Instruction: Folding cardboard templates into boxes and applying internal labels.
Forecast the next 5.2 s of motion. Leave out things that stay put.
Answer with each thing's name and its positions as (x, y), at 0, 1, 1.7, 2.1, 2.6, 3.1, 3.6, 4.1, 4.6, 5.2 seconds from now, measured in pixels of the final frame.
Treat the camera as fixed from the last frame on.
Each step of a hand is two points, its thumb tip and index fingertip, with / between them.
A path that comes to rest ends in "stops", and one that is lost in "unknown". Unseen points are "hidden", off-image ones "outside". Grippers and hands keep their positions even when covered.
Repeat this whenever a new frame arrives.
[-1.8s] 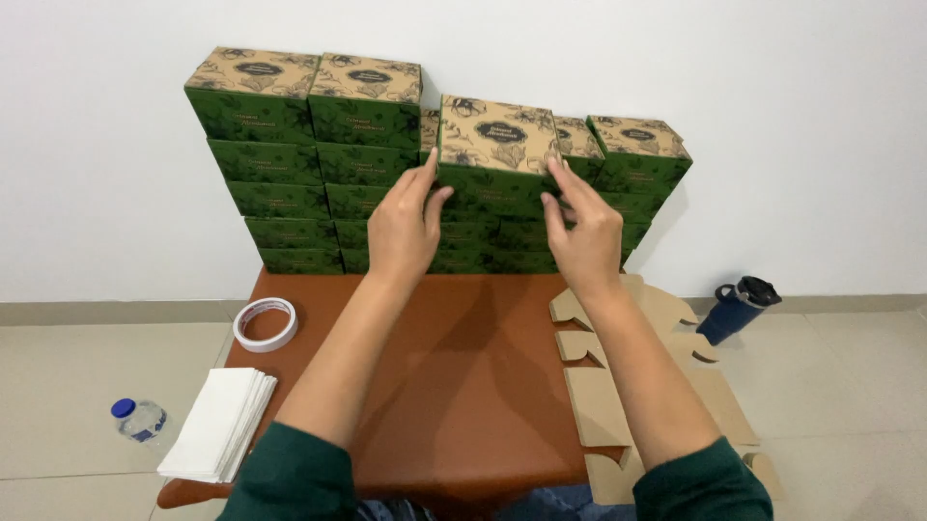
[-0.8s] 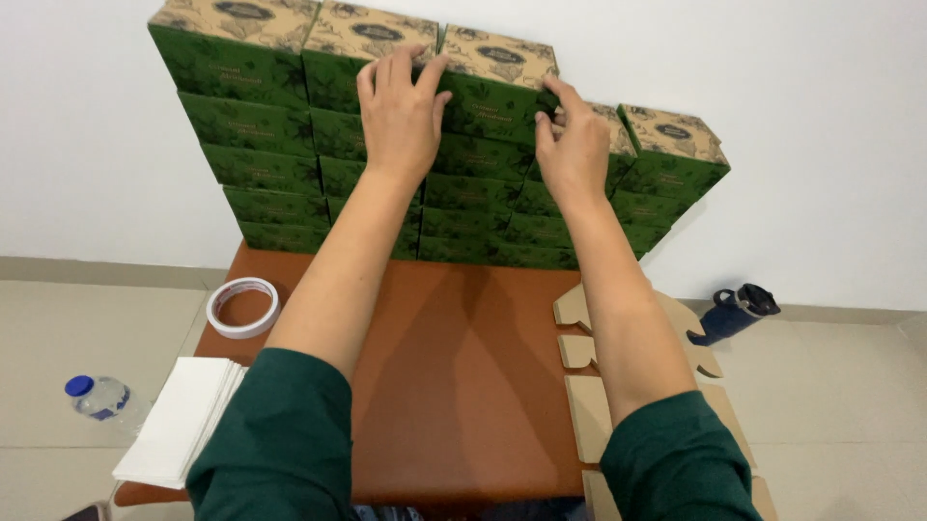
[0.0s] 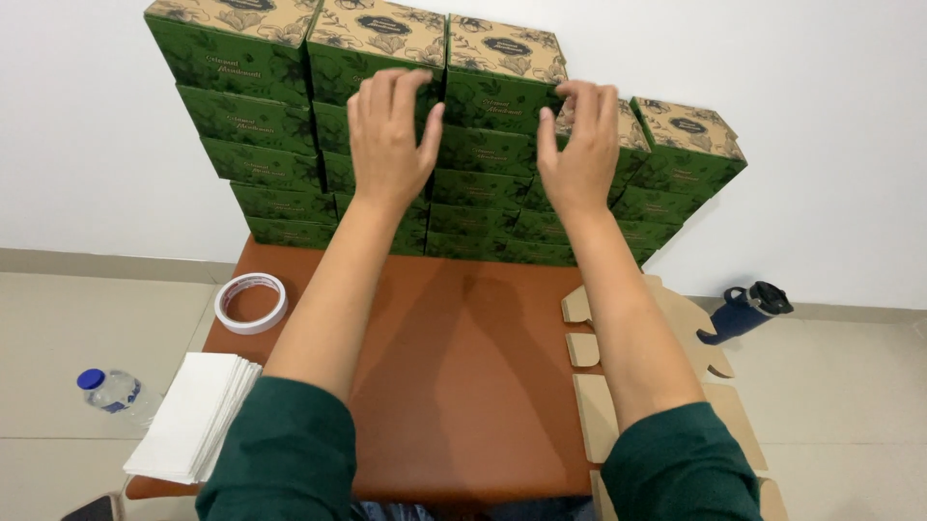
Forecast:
green and tan cardboard box template: (704, 388) (704, 388) (704, 388) (704, 388) (704, 388) (704, 388) (660, 407) (653, 427) (442, 442) (437, 410)
left hand: (439, 103)/(426, 80) (224, 104)/(166, 96) (304, 162)/(265, 137) (494, 444)/(488, 398) (570, 500)/(576, 455) outside/(621, 481) (649, 471)/(637, 469) (646, 494)/(638, 485) (370, 519)/(370, 519) (434, 477)/(439, 432)
right hand: (547, 111)/(558, 95) (482, 195)/(481, 167) (494, 282)/(492, 236) (488, 457)/(496, 405) outside/(629, 470) outside/(642, 491) outside/(659, 478) (729, 509)/(711, 460) (510, 515)/(481, 491) (455, 460)/(450, 419)

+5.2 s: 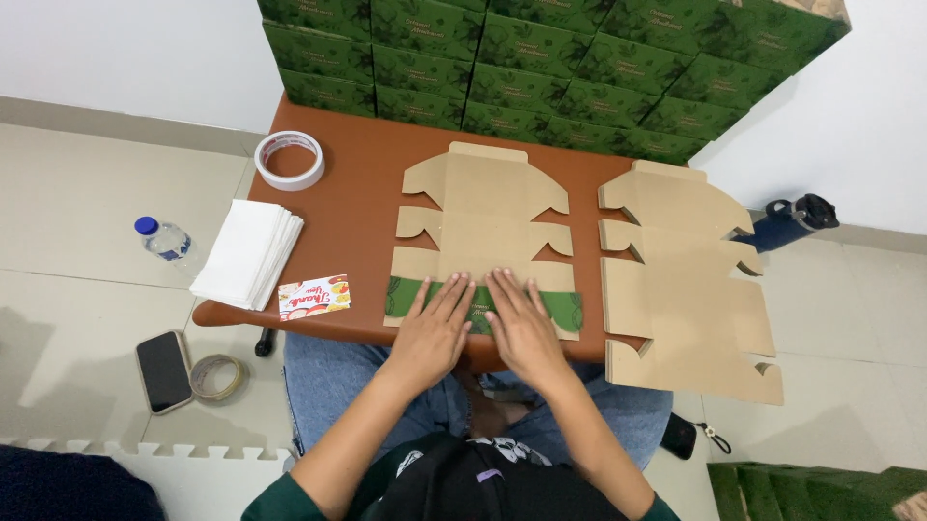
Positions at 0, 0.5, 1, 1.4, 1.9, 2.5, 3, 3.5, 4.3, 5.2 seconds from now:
green and tan cardboard box template: (485, 246) (486, 245) (486, 248) (487, 246) (489, 263) (494, 242) (483, 244) (484, 245) (485, 255) (514, 264)
left hand: (469, 323)/(475, 287) (473, 334)/(454, 273) (466, 348)/(454, 283) (425, 359)/(430, 275) (398, 346)/(438, 305) (420, 248)/(396, 217) (422, 251)/(422, 234) (420, 254)/(410, 224) (486, 321)/(480, 319) (425, 284)/(401, 267)
right hand: (489, 312)/(485, 278) (488, 331)/(508, 284) (485, 345)/(509, 295) (424, 358)/(432, 294) (554, 358)/(528, 313) (548, 263)/(605, 223) (509, 261)/(512, 232) (451, 263)/(450, 224) (480, 263)/(500, 230) (601, 273)/(614, 229)

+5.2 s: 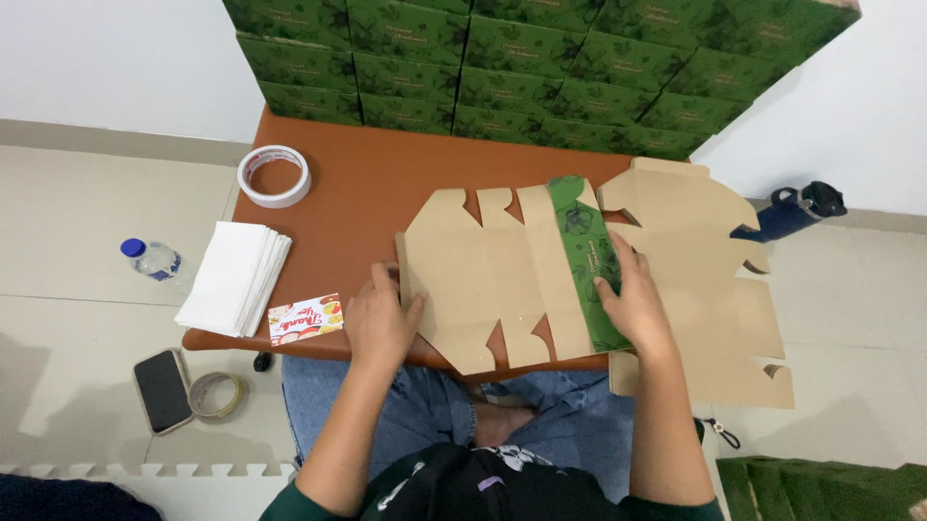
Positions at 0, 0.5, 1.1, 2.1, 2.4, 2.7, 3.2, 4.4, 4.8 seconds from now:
green and tan cardboard box template: (510, 275) (499, 271) (498, 270) (537, 270) (534, 271) (535, 272) (536, 271) (455, 248) (454, 247)
left hand: (419, 298)/(394, 281) (426, 282)/(406, 246) (407, 264)/(385, 231) (573, 306)/(531, 263) (548, 290)/(516, 253) (530, 221)/(504, 191) (532, 325)/(513, 274) (352, 273)/(334, 299) (472, 313)/(467, 290)
right hand: (600, 280)/(613, 234) (563, 301)/(568, 265) (538, 303)/(553, 267) (579, 290)/(578, 251) (552, 302)/(556, 268) (550, 302)/(556, 269) (551, 302)/(555, 270) (584, 313)/(569, 281) (571, 337)/(544, 318)

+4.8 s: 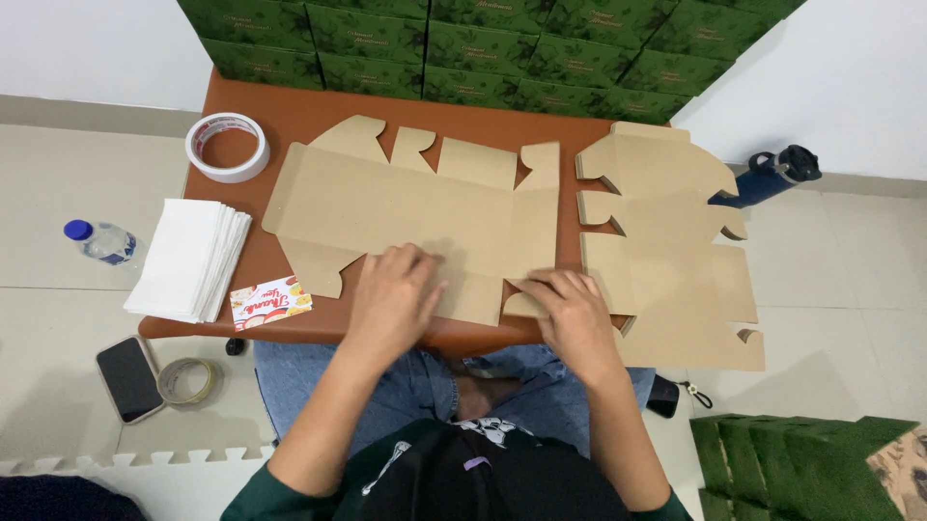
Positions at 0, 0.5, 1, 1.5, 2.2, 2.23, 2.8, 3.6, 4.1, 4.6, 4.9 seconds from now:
green and tan cardboard box template: (423, 220) (420, 214) (417, 214) (419, 226) (417, 214) (418, 214) (427, 201) (425, 205) (427, 202) stops
left hand: (443, 289)/(438, 265) (513, 305)/(520, 268) (511, 305)/(509, 254) (462, 341)/(468, 288) (442, 257)/(446, 244) (441, 257)/(447, 245) (455, 265)/(451, 234) (446, 280)/(407, 233) (405, 270)/(401, 235) (433, 269)/(377, 223) (414, 239)/(366, 206)
right hand: (547, 309)/(519, 291) (532, 270)/(539, 241) (513, 301)/(502, 270) (509, 320)/(506, 281) (500, 273)/(498, 238) (500, 274)/(491, 242) (467, 265)/(456, 230) (457, 298)/(453, 255) (413, 288)/(410, 250) (421, 288)/(408, 250) (412, 288)/(410, 250)

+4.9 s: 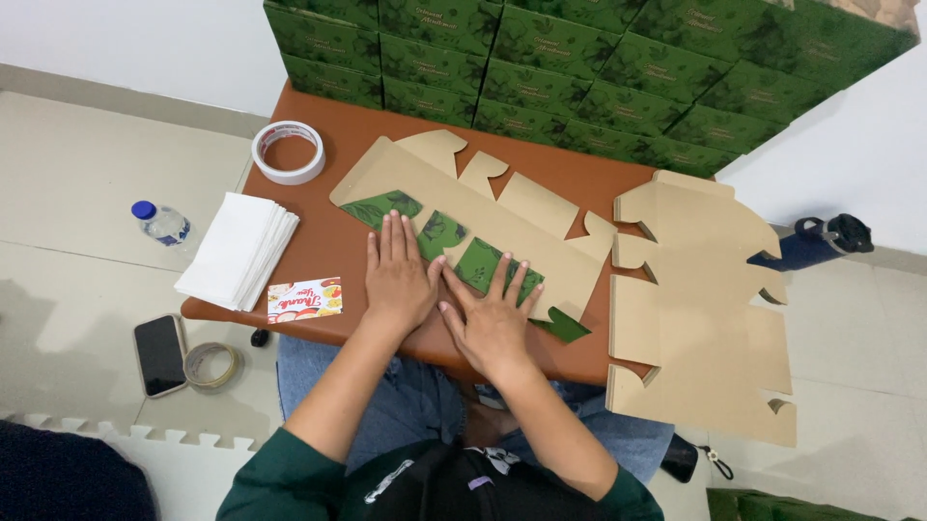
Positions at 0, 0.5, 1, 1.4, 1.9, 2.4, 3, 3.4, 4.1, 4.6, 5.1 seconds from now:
green and tan cardboard box template: (471, 224) (471, 223) (472, 241) (467, 241) (465, 236) (456, 242) (453, 241) (455, 238) (448, 236) (442, 244) (442, 248)
left hand: (448, 259)/(407, 222) (440, 230)/(388, 196) (413, 225)/(382, 186) (507, 286)/(462, 228) (518, 309)/(492, 249) (494, 302)/(489, 256) (463, 283)/(452, 250) (523, 345)/(513, 280) (511, 337)/(489, 267) (508, 344)/(481, 281) (514, 341)/(480, 280)
right hand: (440, 306)/(443, 269) (457, 328)/(454, 273) (562, 334)/(584, 294) (509, 346)/(531, 313) (549, 319)/(590, 275) (511, 372)/(509, 333) (513, 354)/(479, 327) (535, 352)/(509, 331) (522, 327)/(523, 293) (490, 299)/(486, 267) (485, 255)/(489, 210)

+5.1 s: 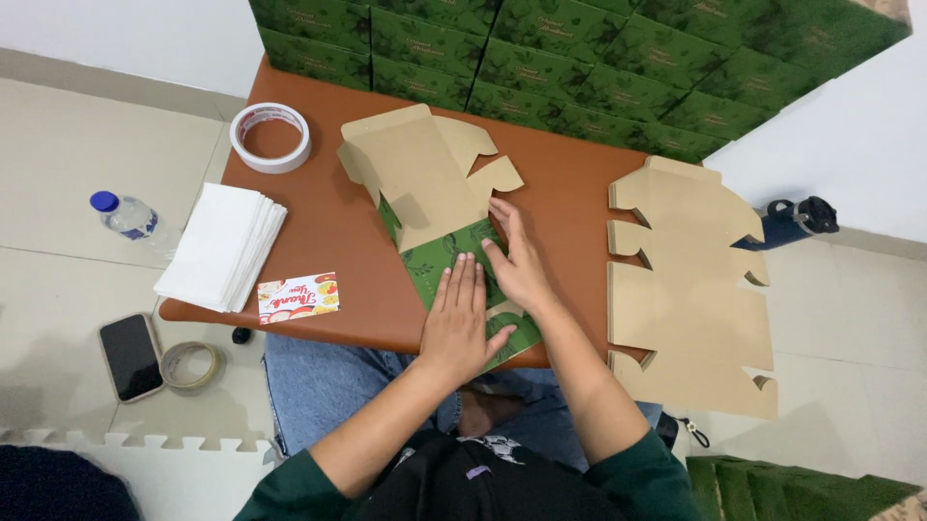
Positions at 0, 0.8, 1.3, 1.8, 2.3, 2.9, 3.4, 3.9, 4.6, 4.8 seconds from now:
green and tan cardboard box template: (442, 237) (435, 238) (430, 236) (432, 238) (443, 229) (465, 239) (483, 226) (473, 216) (467, 212) (466, 213)
left hand: (517, 330)/(481, 270) (514, 326)/(468, 251) (514, 324)/(467, 250) (510, 320)/(467, 245) (522, 288)/(474, 232) (447, 283)/(474, 271) (497, 275)/(505, 263) (500, 263)/(502, 270) stops
right hand: (486, 245)/(490, 198) (456, 192)/(453, 176) (453, 185)/(440, 158) (403, 153)/(409, 116) (557, 218)/(552, 192) (574, 297)/(584, 302) (625, 290)/(621, 268) (555, 327)/(549, 326) (537, 298)/(540, 295) (537, 300)/(540, 296)

